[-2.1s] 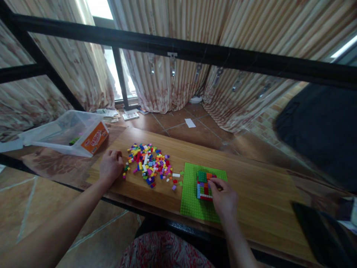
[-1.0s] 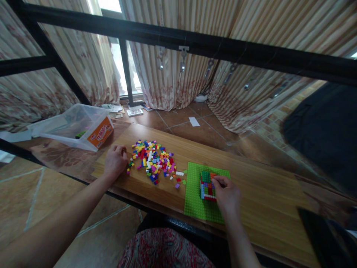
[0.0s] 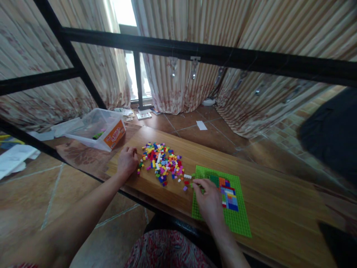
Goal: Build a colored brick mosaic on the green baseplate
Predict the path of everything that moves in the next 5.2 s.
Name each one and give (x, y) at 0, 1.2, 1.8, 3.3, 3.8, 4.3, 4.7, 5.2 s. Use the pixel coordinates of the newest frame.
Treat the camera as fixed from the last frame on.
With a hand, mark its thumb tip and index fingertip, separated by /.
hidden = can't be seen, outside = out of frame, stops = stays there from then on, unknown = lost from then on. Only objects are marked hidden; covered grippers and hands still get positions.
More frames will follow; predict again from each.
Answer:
right hand: (196, 183)/(192, 183) (225, 192)/(222, 189) (226, 187)/(225, 187) (225, 183)/(223, 181) (221, 201)/(230, 192) (212, 191)/(212, 185) (179, 173)/(177, 170) (177, 174)/(175, 173)

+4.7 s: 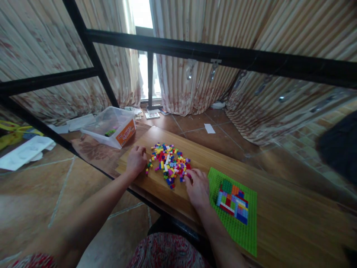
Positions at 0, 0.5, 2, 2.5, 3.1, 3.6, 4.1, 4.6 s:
right hand: (187, 176)/(185, 173) (186, 177)/(183, 176) (239, 194)/(237, 192) (237, 194)/(238, 192) (238, 192)/(238, 190) (237, 191)/(240, 188) (236, 191)/(235, 188) (179, 178)/(175, 178)

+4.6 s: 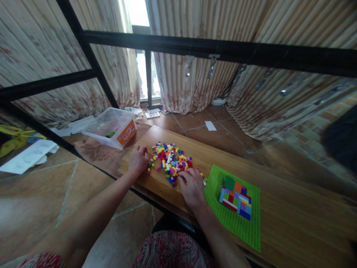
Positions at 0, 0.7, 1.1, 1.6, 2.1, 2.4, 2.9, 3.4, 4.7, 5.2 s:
right hand: (180, 176)/(177, 176) (195, 184)/(192, 184) (235, 197)/(234, 193) (238, 191)/(232, 189) (240, 191)/(237, 190) (239, 189)/(237, 191) (237, 187)/(236, 190) (254, 191)/(250, 192) (184, 172)/(181, 169) (184, 172)/(181, 170)

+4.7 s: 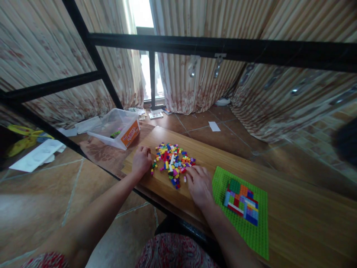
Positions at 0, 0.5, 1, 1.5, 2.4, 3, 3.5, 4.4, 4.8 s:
right hand: (188, 174)/(184, 171) (188, 174)/(185, 172) (188, 176)/(186, 175) (185, 175)/(184, 176) (200, 177)/(197, 177) (198, 173)/(196, 173) (214, 188)/(209, 185) (247, 195)/(241, 193) (247, 196)/(245, 190)

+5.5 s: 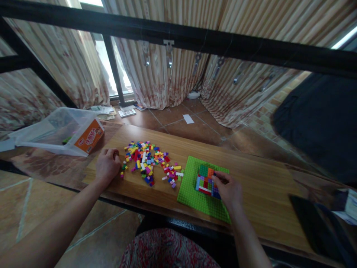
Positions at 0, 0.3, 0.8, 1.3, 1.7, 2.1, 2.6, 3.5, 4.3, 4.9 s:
long yellow brick: (177, 167) (177, 167) (177, 167) (177, 167) (177, 167) (183, 168) (190, 168) (216, 170) stops
right hand: (213, 176)/(214, 174) (212, 175)/(212, 173) (218, 183)/(219, 178) (211, 184)/(210, 179) (180, 173)/(175, 168) (176, 168)/(173, 170) (193, 170)/(190, 168) (219, 172)/(215, 170) (215, 171)/(211, 170) (214, 171)/(211, 171)

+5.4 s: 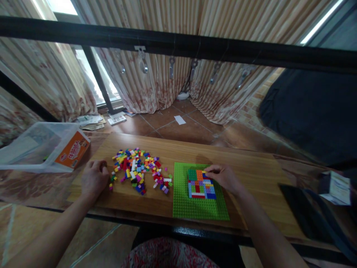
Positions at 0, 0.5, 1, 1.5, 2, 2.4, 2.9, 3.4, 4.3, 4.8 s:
long white brick: (167, 179) (167, 179) (167, 179) (167, 179) (167, 179) (167, 179) (167, 179) (167, 179) (180, 179) (213, 185)
right hand: (206, 174)/(203, 174) (204, 171)/(203, 173) (204, 173)/(202, 173) (203, 171)/(201, 174) (203, 171)/(201, 173) (208, 169)/(204, 171) (208, 170)/(205, 171) (172, 182)/(166, 182) (183, 181)/(179, 178) (215, 186)/(213, 183)

